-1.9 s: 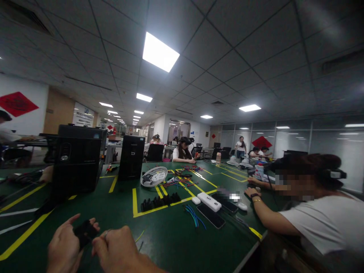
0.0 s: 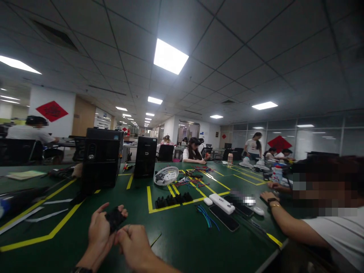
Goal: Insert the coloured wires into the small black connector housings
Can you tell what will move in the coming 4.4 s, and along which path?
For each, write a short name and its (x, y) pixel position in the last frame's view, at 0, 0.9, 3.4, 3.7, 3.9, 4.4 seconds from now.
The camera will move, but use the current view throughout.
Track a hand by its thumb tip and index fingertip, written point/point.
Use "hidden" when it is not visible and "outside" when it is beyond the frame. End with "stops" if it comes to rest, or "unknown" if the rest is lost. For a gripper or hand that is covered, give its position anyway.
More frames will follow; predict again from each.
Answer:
black connector housing: (115, 219) (116, 212) (118, 218) (117, 212) (115, 211) (113, 213)
green-yellow wire: (154, 242) (146, 266) hidden outside outside outside
left hand: (112, 213)/(109, 202) (112, 205)/(110, 196) (118, 209)/(120, 197) (116, 199)/(117, 191) (112, 199)/(113, 191) (111, 201)/(109, 195)

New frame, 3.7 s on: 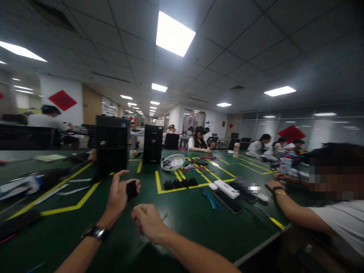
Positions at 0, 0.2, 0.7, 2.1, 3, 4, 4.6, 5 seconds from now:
black connector housing: (132, 190) (131, 189) (129, 190) (123, 192) (119, 188) stops
green-yellow wire: (149, 241) (145, 243) (142, 238) (136, 243) (145, 229) (170, 201) (168, 198) (164, 199)
left hand: (131, 179)/(130, 173) (127, 179)/(127, 172) (126, 180)/(124, 175) (119, 198)/(126, 186) (142, 196)/(147, 188) (131, 202)/(139, 194) (127, 208)/(130, 208) (124, 212)/(127, 217)
right hand: (133, 209)/(134, 218) (132, 206)/(133, 216) (129, 213)/(131, 224) (148, 198)/(154, 208) (146, 196)/(144, 209) (142, 205)/(139, 208) (142, 207)/(132, 201) (141, 211)/(128, 211)

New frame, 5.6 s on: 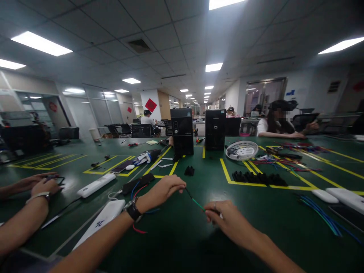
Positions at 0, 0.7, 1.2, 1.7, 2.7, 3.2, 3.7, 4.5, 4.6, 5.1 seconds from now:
green-yellow wire: (199, 205) (141, 207) stops
black connector housing: (238, 176) (238, 176) (238, 176) (238, 176) (221, 178) (215, 181) (218, 183) (218, 184) (218, 185) (219, 188)
left hand: (185, 187)/(186, 193) (190, 174)/(193, 163) (197, 175)/(197, 168) (202, 172)/(201, 163) (230, 185)/(219, 174) (210, 174)/(210, 171) (212, 175)/(216, 174) (215, 176)/(219, 175) (215, 177)/(218, 174) (218, 177)/(222, 181)
right hand: (206, 211)/(203, 218) (197, 199)/(195, 196) (319, 212)/(317, 208) (324, 209)/(321, 209) (233, 180)/(234, 187) (221, 187)/(224, 194) (222, 188)/(225, 195) (221, 189)/(225, 195) (221, 190)/(225, 196) (220, 192)/(224, 202)

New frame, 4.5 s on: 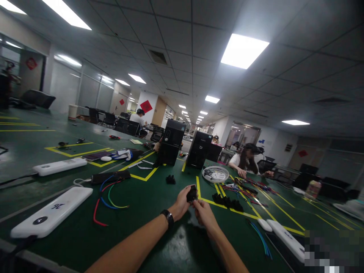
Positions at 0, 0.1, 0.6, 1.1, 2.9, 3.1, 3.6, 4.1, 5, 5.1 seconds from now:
black connector housing: (192, 195) (192, 195) (192, 198) (195, 204) hidden (189, 196) (186, 191) (180, 192) (187, 185) (183, 182)
blue wire: hidden hidden hidden hidden (190, 205) (189, 206) (187, 208) (198, 196) (193, 211) (191, 212)
left hand: (191, 187)/(194, 187) (191, 187)/(194, 186) (194, 187)/(196, 192) (197, 191)/(198, 193) unknown
right hand: (193, 199)/(194, 206) (193, 200)/(194, 207) (192, 201)/(192, 212) (194, 204)/(194, 214) (192, 205)/(190, 210) (191, 206)/(188, 210) (190, 206)/(185, 213) (201, 199)/(196, 202) (195, 211)/(192, 213) (195, 212)/(192, 214)

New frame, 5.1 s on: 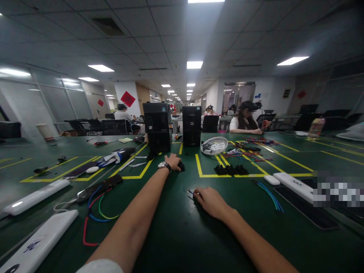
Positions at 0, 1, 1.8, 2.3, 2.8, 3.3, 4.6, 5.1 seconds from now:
black connector housing: (181, 165) (173, 167) stops
left hand: (181, 170)/(182, 164) (167, 173)/(174, 164) (167, 173)/(172, 166) (168, 173)/(175, 161) unknown

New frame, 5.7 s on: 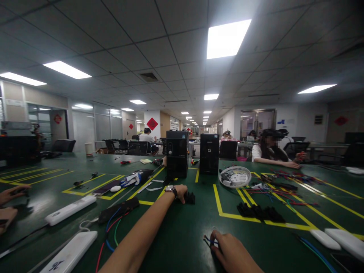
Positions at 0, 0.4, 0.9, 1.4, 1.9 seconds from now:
blue wire: (210, 241) (210, 241) (165, 206) (110, 218) (110, 218)
black connector housing: (244, 209) (244, 209) (244, 209) (228, 213) (212, 216)
left hand: (183, 205)/(186, 198) (186, 202)/(190, 186) (167, 175)/(171, 165) (193, 222)/(196, 208) (207, 212)/(215, 219)
right hand: (217, 247)/(212, 242) (216, 245)/(211, 240) (163, 217)/(166, 218) (231, 205)/(229, 199) (212, 226)/(214, 217)

